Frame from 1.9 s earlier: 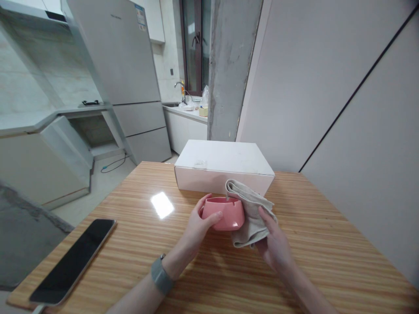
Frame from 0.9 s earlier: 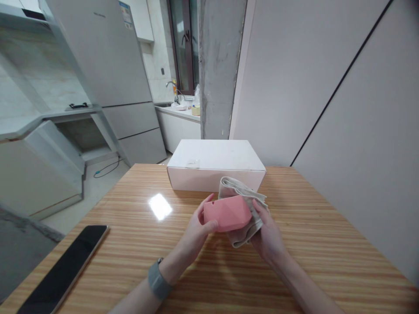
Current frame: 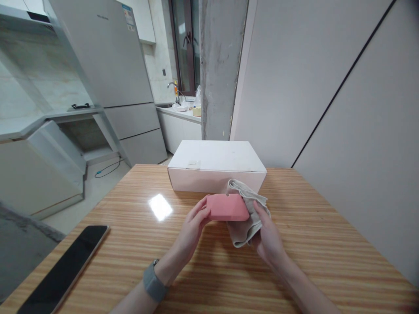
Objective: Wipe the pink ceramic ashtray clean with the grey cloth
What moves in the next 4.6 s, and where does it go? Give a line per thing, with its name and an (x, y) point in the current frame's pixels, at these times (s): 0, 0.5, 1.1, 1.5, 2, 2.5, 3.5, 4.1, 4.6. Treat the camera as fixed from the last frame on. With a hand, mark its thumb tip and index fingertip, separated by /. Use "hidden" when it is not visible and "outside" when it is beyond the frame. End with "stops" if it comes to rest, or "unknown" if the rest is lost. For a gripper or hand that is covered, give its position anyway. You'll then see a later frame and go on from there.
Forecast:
pink ceramic ashtray: (227, 208) (228, 215) (218, 209) (231, 210) (225, 218) (216, 210) (227, 213) (217, 207) (228, 210)
left hand: (211, 205)/(215, 196) (221, 219)/(211, 192) (215, 210)/(211, 199) (211, 206)/(213, 197) (216, 216)/(215, 199) (211, 206)/(204, 200) (214, 213)/(219, 199) (214, 209)/(202, 199) (213, 210)/(209, 193)

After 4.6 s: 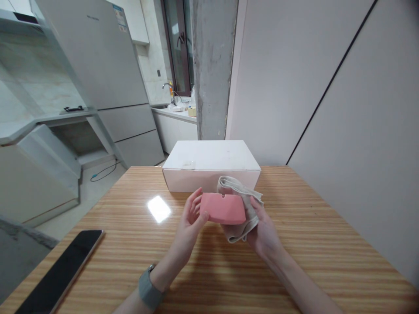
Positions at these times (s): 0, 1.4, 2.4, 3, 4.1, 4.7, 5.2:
pink ceramic ashtray: (223, 208) (224, 219) (218, 214) (221, 217) (219, 211) (214, 211) (221, 212)
left hand: (207, 210)/(204, 192) (212, 218)/(211, 197) (201, 204)/(203, 195) (213, 215)/(208, 197) (207, 212)/(208, 193) (212, 213)/(203, 195) (205, 205)/(206, 195)

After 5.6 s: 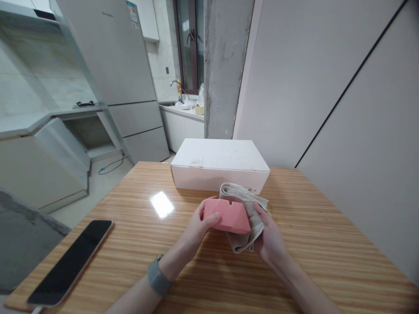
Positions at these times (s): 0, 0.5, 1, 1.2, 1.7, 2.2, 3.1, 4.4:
pink ceramic ashtray: (227, 215) (219, 209) (230, 209) (230, 212) (225, 213) (228, 210) (224, 213) (226, 218)
left hand: (219, 213)/(218, 200) (213, 203)/(212, 198) (216, 207)/(217, 194) (218, 210)/(217, 193) (221, 211)/(209, 193) (208, 200)/(216, 198) (217, 209)/(212, 200) (220, 214)/(217, 201)

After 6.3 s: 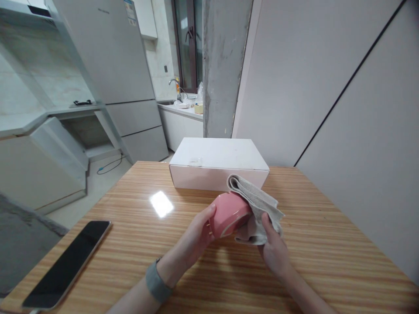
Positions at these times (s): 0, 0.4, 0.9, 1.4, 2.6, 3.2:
pink ceramic ashtray: (230, 215) (230, 231) (220, 213) (222, 212) stops
grey cloth: (258, 211) (253, 212) (246, 211) stops
left hand: (214, 205)/(226, 204) (220, 219)/(237, 224) (202, 198)/(229, 207) (217, 213)/(226, 204) (214, 205)/(216, 196) (217, 207)/(213, 197)
right hand: (255, 217)/(255, 210) (251, 209)/(244, 204) (244, 211)/(239, 210) (245, 204)/(234, 201) (248, 199)/(237, 198) (250, 199)/(239, 197)

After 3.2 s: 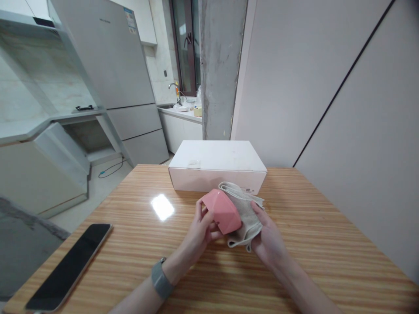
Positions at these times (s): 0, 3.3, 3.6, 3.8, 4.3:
grey cloth: (245, 215) (236, 215) (239, 214) (241, 213) (244, 215)
left hand: (216, 208)/(212, 199) (206, 203)/(219, 202) (212, 206)/(214, 198) (222, 218)/(206, 192) (234, 237)/(211, 191)
right hand: (248, 200)/(237, 198) (236, 219)/(226, 210) unknown

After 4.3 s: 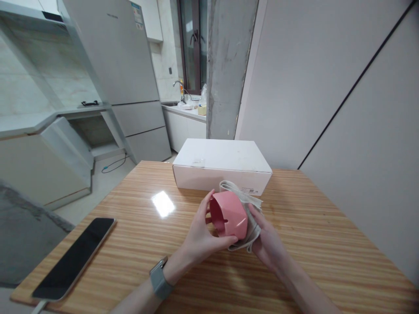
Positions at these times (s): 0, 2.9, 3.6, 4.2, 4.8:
pink ceramic ashtray: (228, 216) hidden (292, 218) (288, 218) (288, 218)
grey cloth: (248, 216) (318, 280) (319, 286) (322, 293) (322, 293)
right hand: (245, 203)/(235, 202) (325, 271)/(321, 233) (324, 270)/(315, 239) (321, 254)/(313, 242) (221, 276)/(222, 290)

